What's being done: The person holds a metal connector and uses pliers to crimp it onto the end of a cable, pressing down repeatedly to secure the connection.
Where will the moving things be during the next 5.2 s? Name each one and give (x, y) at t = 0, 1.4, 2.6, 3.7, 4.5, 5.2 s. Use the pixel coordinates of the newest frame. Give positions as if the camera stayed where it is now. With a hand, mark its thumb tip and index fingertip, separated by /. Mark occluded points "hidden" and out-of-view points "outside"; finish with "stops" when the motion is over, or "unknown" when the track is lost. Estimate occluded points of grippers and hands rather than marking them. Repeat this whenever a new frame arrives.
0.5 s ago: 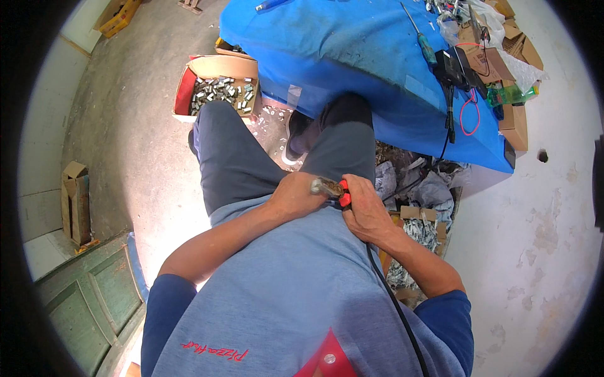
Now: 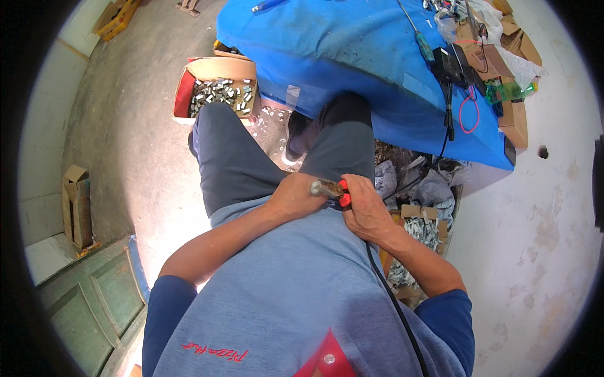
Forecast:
red and black handled pliers: (343, 191) (343, 195) (349, 192) (344, 193) (407, 60) (402, 59)
small silver metal connector: (316, 188) (316, 193) (312, 183) (315, 190) (296, 178) (293, 178)
left hand: (324, 194)/(327, 190) (320, 201)/(318, 196) (326, 197)/(319, 199) (325, 198)/(323, 200) (324, 189)/(306, 200) (319, 186)/(310, 194)
right hand: (353, 202)/(346, 178) (351, 203)/(343, 184) (356, 208)/(349, 186) (353, 199)/(345, 184) (402, 65)/(414, 64) (294, 168)/(294, 172)

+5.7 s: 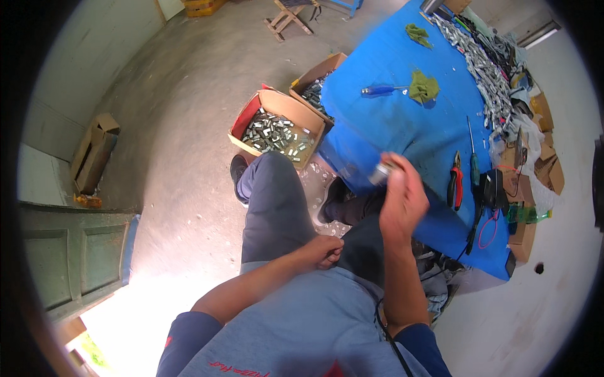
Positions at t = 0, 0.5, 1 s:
left hand: (342, 243)/(333, 253) (321, 218)/(328, 241) (327, 227)/(333, 238)
right hand: (399, 169)/(395, 156) (339, 229)/(326, 232) (318, 241)/(324, 226)

